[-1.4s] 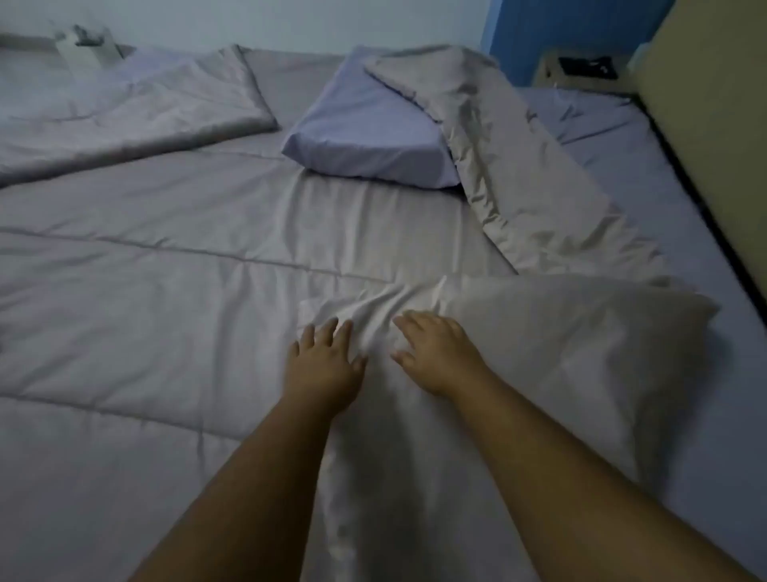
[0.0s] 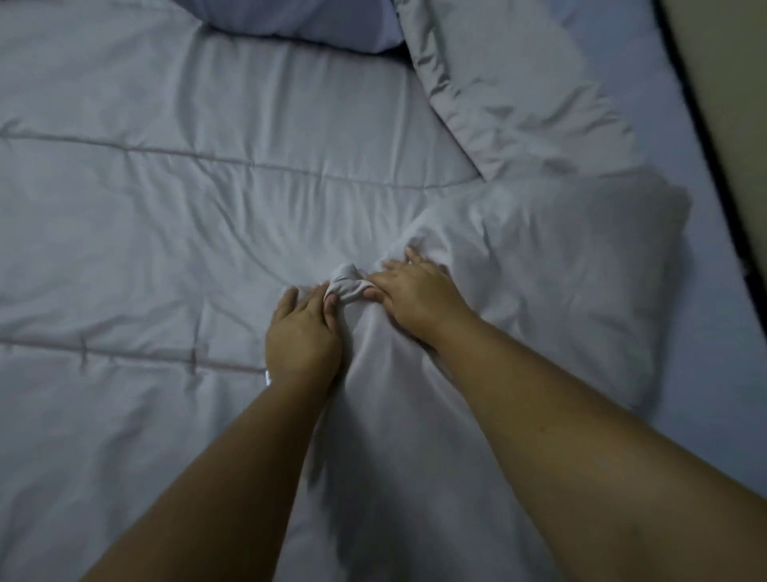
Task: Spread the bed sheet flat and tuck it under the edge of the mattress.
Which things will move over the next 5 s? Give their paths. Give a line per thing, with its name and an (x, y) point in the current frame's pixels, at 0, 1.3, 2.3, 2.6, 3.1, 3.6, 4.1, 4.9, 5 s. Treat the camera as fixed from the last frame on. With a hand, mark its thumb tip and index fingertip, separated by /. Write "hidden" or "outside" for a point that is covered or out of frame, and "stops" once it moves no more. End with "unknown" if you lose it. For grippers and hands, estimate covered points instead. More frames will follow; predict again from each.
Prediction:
grey quilted comforter: (276, 204) (698, 435) outside outside outside outside (702, 482) (520, 515) (471, 544)
left hand: (327, 299)/(325, 285) outside unknown
right hand: (365, 287)/(365, 272) outside outside outside outside outside outside outside outside

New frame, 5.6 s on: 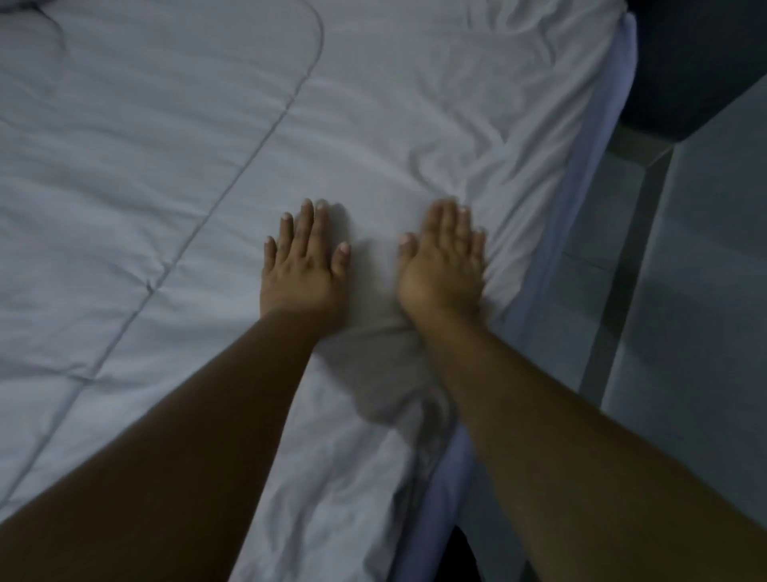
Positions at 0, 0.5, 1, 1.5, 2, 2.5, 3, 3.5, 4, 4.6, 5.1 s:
grey quilted comforter: (216, 216) (146, 322) (141, 318) (54, 420) outside outside outside outside outside outside outside
left hand: (342, 242)/(317, 203) (244, 421)/(224, 366) (223, 438)/(201, 385) outside/(83, 557) outside outside outside outside outside outside outside
right hand: (410, 238)/(441, 203) (305, 377)/(342, 330) (260, 418)/(304, 365) (261, 553)/(315, 506) outside outside outside outside outside outside outside

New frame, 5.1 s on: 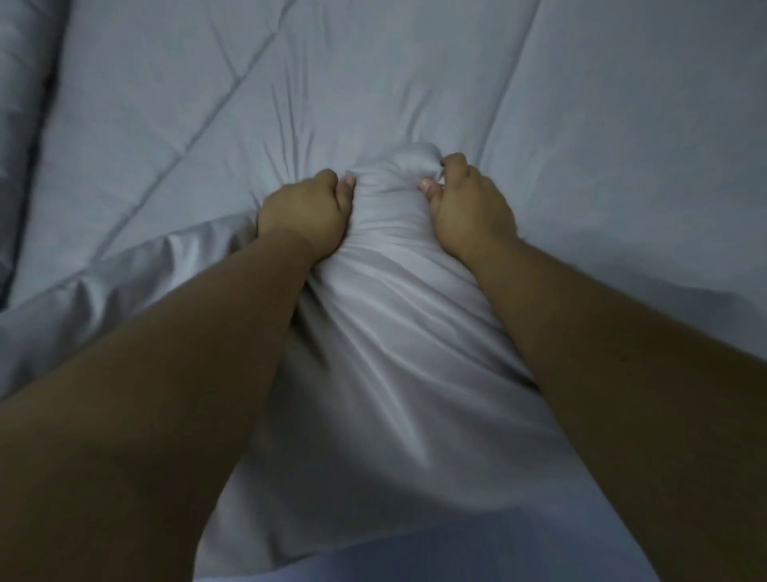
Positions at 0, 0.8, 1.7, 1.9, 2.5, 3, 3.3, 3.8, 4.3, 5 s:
grey quilted comforter: (372, 156) (412, 271) (377, 415) (382, 413) (368, 362) (207, 277) (180, 199) outside outside outside
left hand: (351, 173)/(328, 193) (540, 525)/(494, 504) outside outside (353, 534)/(311, 464) (176, 404)/(153, 342) (148, 308)/(126, 254) (63, 62)/(56, 19) outside outside
right hand: (427, 177)/(445, 169) (654, 491)/(628, 450) (613, 570)/(607, 555) outside/(613, 555) (481, 540)/(499, 471) (239, 398)/(266, 333) (207, 295)/(242, 246) (107, 74)/(138, 42) outside outside

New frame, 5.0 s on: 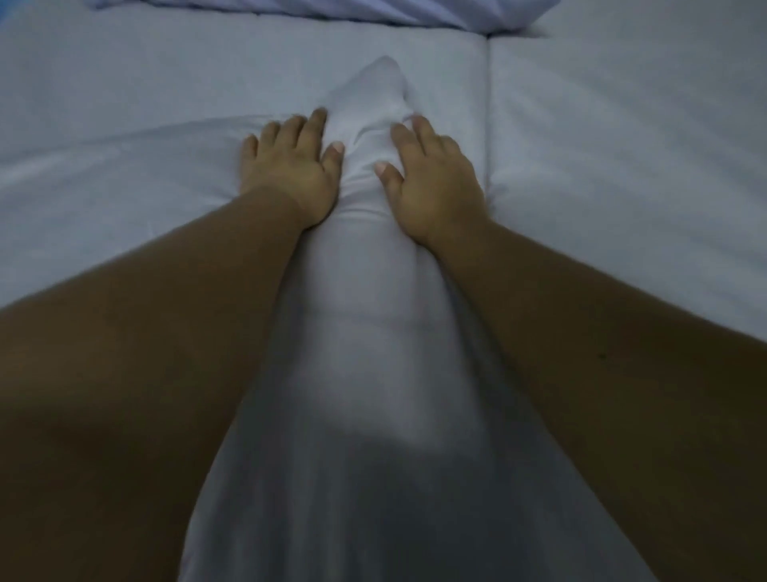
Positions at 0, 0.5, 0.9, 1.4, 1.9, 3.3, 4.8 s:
grey quilted comforter: (383, 204) (414, 149) (406, 281) hidden hidden outside outside
left hand: (334, 143)/(314, 108) (326, 186)/(321, 155) (250, 348)/(244, 295) outside outside outside outside
right hand: (382, 161)/(401, 123) (379, 204)/(376, 179) (319, 365)/(322, 333) outside unknown

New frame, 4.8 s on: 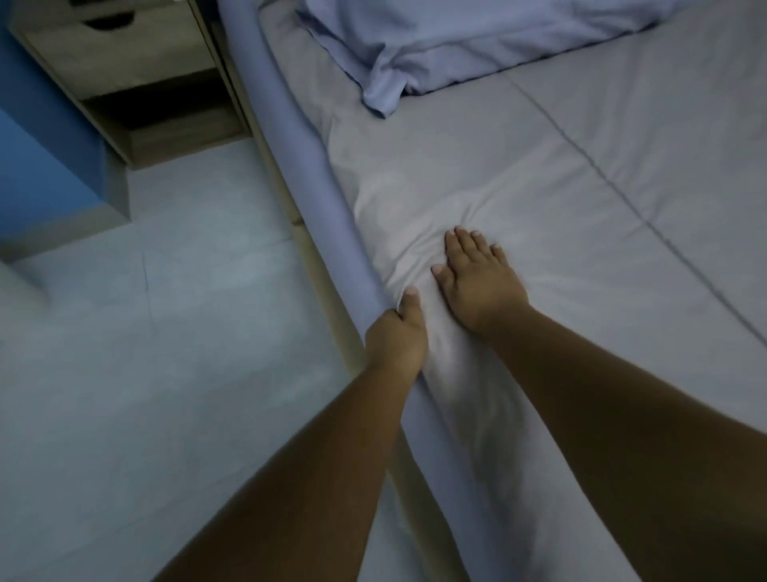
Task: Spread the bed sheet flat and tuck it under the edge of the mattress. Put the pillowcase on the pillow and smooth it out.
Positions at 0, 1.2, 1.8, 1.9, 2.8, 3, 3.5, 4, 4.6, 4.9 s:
grey quilted comforter: (587, 228) (510, 94) (477, 71) (480, 43) outside outside outside outside outside outside
left hand: (407, 288)/(403, 319) (331, 124)/(330, 147) (306, 82)/(292, 92) (309, 63)/(290, 67) outside outside outside outside outside outside
right hand: (438, 262)/(451, 229) (381, 121)/(402, 120) (316, 84)/(336, 96) (302, 48)/(318, 68) outside outside outside outside outside outside

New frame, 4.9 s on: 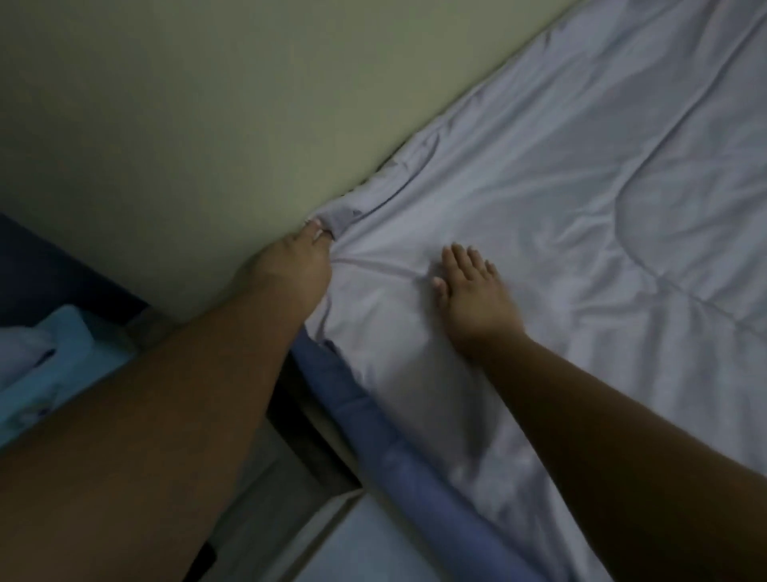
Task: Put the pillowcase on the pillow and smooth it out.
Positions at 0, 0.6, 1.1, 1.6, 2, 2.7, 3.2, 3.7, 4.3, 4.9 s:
grey quilted comforter: (575, 240) (545, 268) (571, 267) outside stops
left hand: (316, 256)/(317, 234) (331, 300)/(309, 284) (325, 305)/(299, 287) (541, 244)/(517, 193) outside outside outside outside outside outside
right hand: (437, 274)/(448, 242) (406, 304)/(416, 274) (391, 308)/(404, 278) (619, 254)/(629, 218) outside outside outside outside outside outside

